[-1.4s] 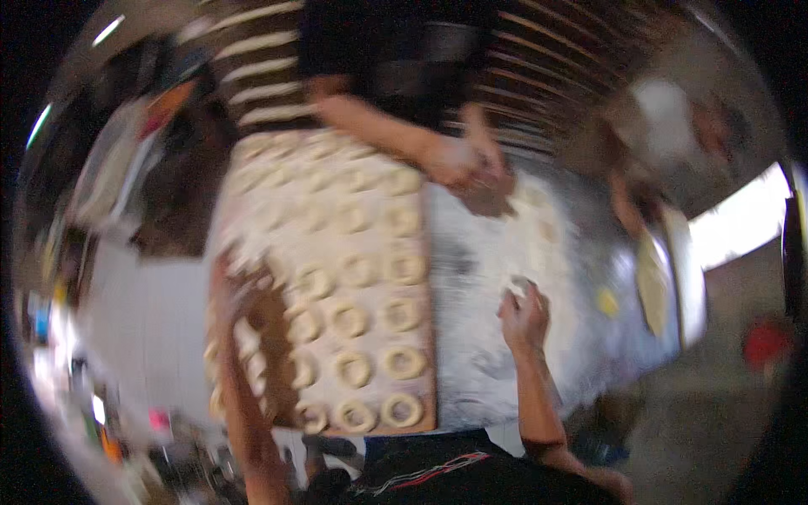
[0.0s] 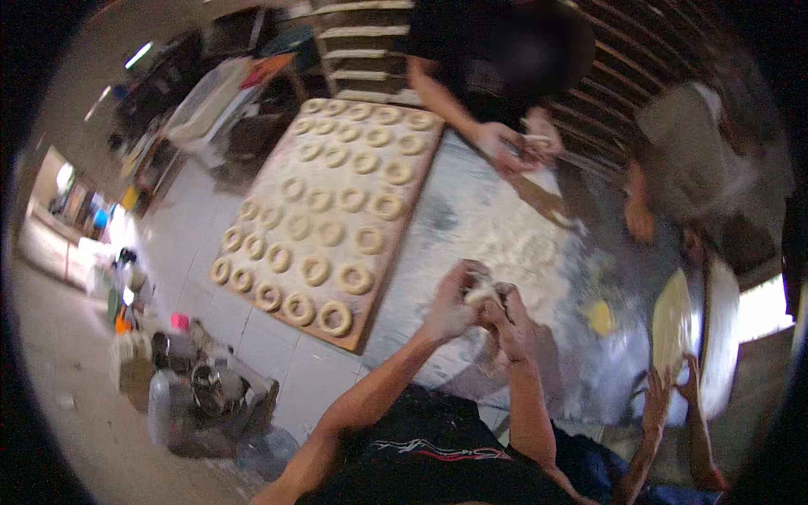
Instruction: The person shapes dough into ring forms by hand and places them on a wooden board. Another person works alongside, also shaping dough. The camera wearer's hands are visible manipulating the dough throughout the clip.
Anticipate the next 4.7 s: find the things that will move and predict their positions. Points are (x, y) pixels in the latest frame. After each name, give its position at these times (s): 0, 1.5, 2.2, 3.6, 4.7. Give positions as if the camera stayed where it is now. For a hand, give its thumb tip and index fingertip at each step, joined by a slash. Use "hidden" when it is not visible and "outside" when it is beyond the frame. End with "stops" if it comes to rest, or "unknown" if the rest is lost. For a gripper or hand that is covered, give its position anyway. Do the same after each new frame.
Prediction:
dough piece shaped into a ring: (480, 295) (375, 276) (258, 186) hidden hidden
left hand: (488, 303)/(485, 272) (345, 249)/(332, 223) (251, 176)/(244, 160) (223, 340)/(224, 339) (246, 275)/(241, 265)
right hand: (487, 299)/(492, 288) (383, 254)/(371, 248) (263, 184)/(267, 173) (420, 426)/(423, 428) (316, 273)/(322, 261)

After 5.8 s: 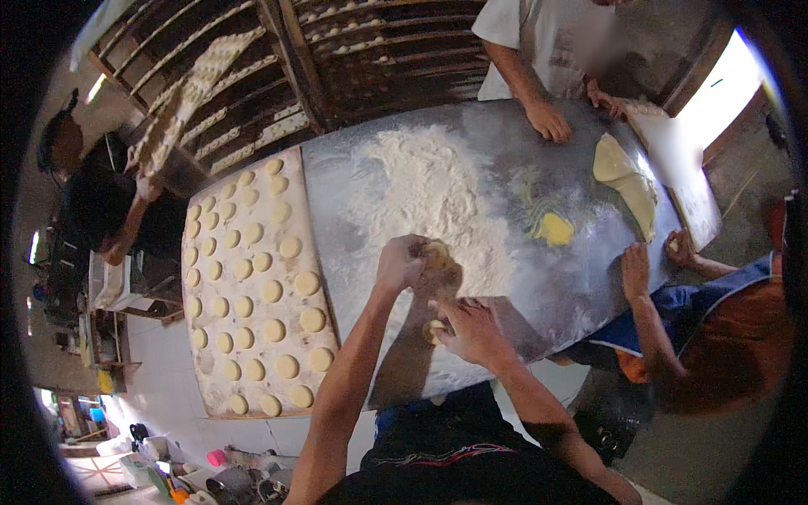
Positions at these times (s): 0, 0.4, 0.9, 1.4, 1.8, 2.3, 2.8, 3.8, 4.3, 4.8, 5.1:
dough disc shaped into a ring: (434, 254) (435, 272) (403, 318) (399, 305) (426, 320) (387, 359) (284, 391) (221, 401) (213, 406) stops
dough disc shaped into a ring: (237, 404) (237, 404) (237, 404) (237, 404) (237, 404) (237, 404) (237, 404) (237, 404) (247, 399) (434, 258) (444, 265)
pale dough disc: (231, 370) (231, 370) (231, 370) (231, 370) (231, 370) (231, 370) (231, 370) (231, 370) (231, 369) (437, 314) (445, 312)
left hand: (420, 258)/(415, 242) (431, 273)/(423, 266) (397, 315)/(379, 286) (372, 291)/(356, 276) (382, 317)/(347, 307) (343, 353)/(315, 344) (255, 392)/(246, 382) (218, 397)/(199, 392) (258, 403)/(246, 401) (436, 263)/(426, 245) (438, 267)/(427, 264)
right hand: (439, 327)/(438, 304) (453, 270)/(451, 260) (395, 320)/(403, 296) (406, 324)/(411, 282) (436, 331)/(416, 292) (403, 355)/(381, 330) (274, 371)/(274, 370) (230, 357)/(215, 343) (247, 373)/(237, 368) (444, 303)/(450, 272) (464, 269)/(464, 256)

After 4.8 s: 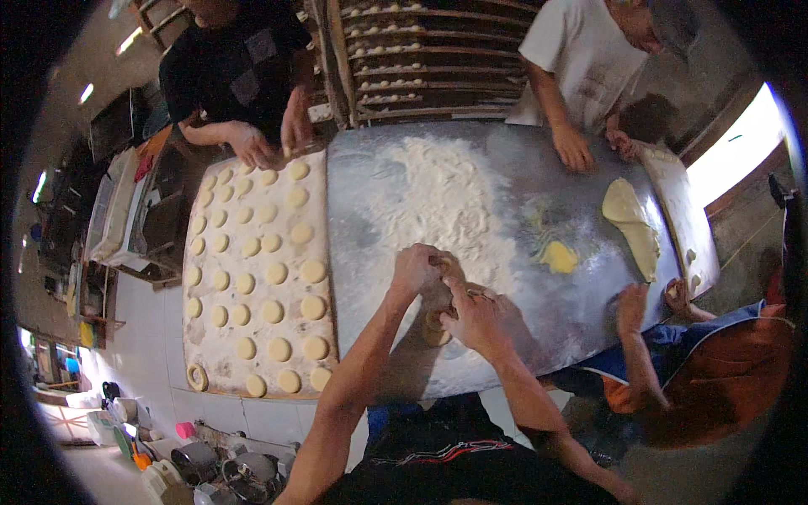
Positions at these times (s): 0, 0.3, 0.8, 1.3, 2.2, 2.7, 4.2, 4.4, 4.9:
dough disc shaped into a ring: (442, 265) (450, 272) (414, 309) (386, 300) (298, 341) (209, 351) (193, 348) stops
dough disc shaped into a ring: (255, 385) (255, 385) (255, 385) (255, 385) (255, 385) (255, 385) (437, 264) (458, 278) (400, 297)
left hand: (443, 270)/(435, 252) (445, 274)/(436, 270) (413, 307)/(389, 275) (354, 284)/(339, 267) (256, 334)/(238, 324) (196, 353)/(185, 342) (443, 267)/(437, 264) (454, 287)/(449, 277) (392, 294)/(360, 249)
right hand: (445, 309)/(455, 282) (471, 280)/(472, 268) (411, 310)/(417, 289) (383, 309)/(387, 276) (299, 313)/(295, 318) (208, 348)/(208, 340) (483, 291)/(492, 278) (466, 278)/(468, 267) (406, 296)/(406, 279)

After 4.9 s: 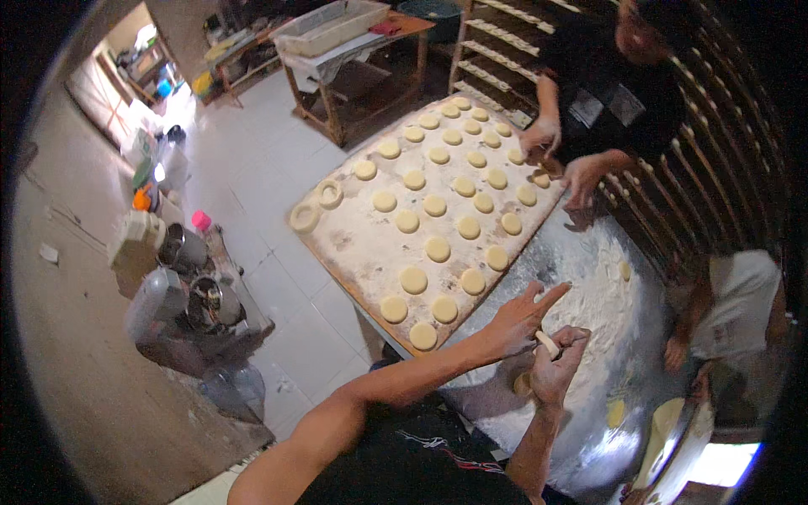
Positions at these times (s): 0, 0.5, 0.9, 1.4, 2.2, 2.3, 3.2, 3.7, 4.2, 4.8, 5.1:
dough disc shaped into a ring: (547, 342) (516, 337) (516, 361) (414, 331) (333, 242) stops
dough disc shaped into a ring: hidden hidden hidden hidden hidden hidden (551, 384) (555, 357) (528, 359) (501, 368) (429, 307)
left hand: (539, 334)/(556, 286) (508, 298)/(501, 274) (499, 328)/(490, 297) (395, 290)/(381, 258) (327, 239)/(313, 223) (332, 240)/(315, 221) (552, 392)/(555, 377) (547, 344)/(571, 301) (517, 319)/(510, 289) (482, 327)/(471, 294) (407, 283)/(399, 249)
right hand: (546, 344)/(563, 336) (513, 352)/(535, 324) (523, 363)/(532, 339) (414, 308)/(417, 292) (417, 234)/(415, 226) (464, 266)/(464, 260) (557, 394)/(558, 386) (553, 361)/(571, 353) (523, 376)/(548, 342) (505, 374)/(517, 343) (428, 303)/(433, 293)

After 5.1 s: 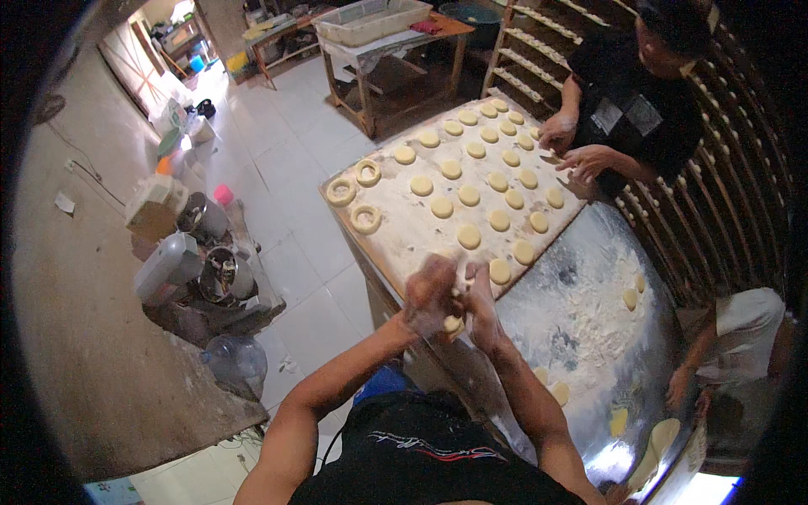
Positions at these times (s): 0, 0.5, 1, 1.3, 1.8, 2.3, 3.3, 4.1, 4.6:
dough disc shaped into a ring: (460, 288) (387, 192) stops
dough disc shaped into a ring: (421, 288) (421, 288) (423, 287) (424, 299) (584, 376) (586, 376) (543, 376) (422, 306) (388, 250)
pale dough disc: (420, 186) (420, 186) (419, 186) (528, 317) (550, 415) hidden hidden hidden hidden
left hand: (443, 260)/(438, 228) (380, 170)/(378, 161) (416, 287)/(413, 266) (433, 306)/(428, 290) (578, 376)/(584, 362) (582, 367)/(608, 318) (534, 341)/(534, 312) (410, 275)/(402, 243) (374, 216)/(372, 203)
right hand: (459, 285)/(463, 276) (402, 173)/(409, 162) (416, 191)/(424, 181) (522, 314)/(539, 307) (585, 402)/(593, 402) (572, 378)/(589, 372) (543, 391)/(559, 357) (421, 294)/(428, 287) (405, 224)/(412, 209)

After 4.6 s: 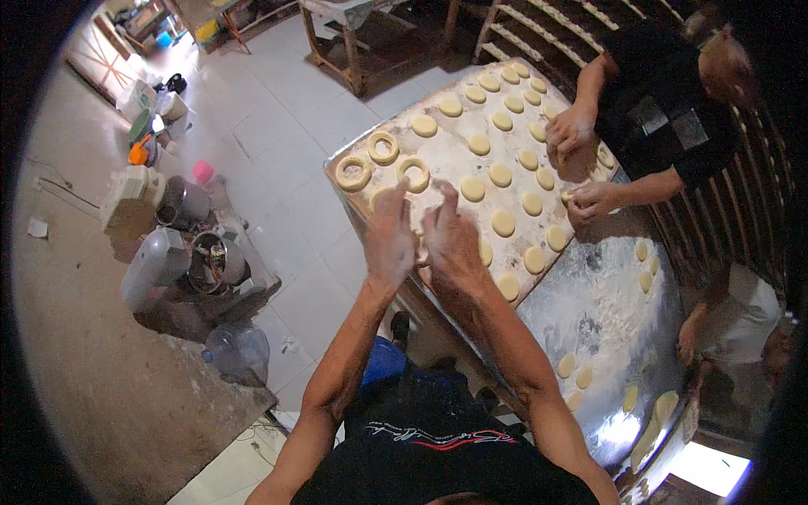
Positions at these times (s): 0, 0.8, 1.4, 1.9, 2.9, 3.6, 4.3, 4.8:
dough disc shaped into a ring: hidden hidden (608, 358) (601, 344) (573, 351) (486, 281) (443, 206) (443, 206)
left hand: (400, 205)/(396, 188) (546, 303)/(547, 279) (610, 365)/(610, 355) (594, 334)/(619, 289) (566, 324)/(564, 292) (480, 251)/(474, 219) (437, 175)/(432, 150) (460, 205)/(451, 179)
right hand: (437, 213)/(444, 195) (575, 333)/(593, 320) (614, 371)/(614, 366) (597, 345)/(614, 339) (581, 372)/(591, 346) (492, 272)/(497, 264) (494, 179)/(503, 164) (516, 236)/(528, 228)

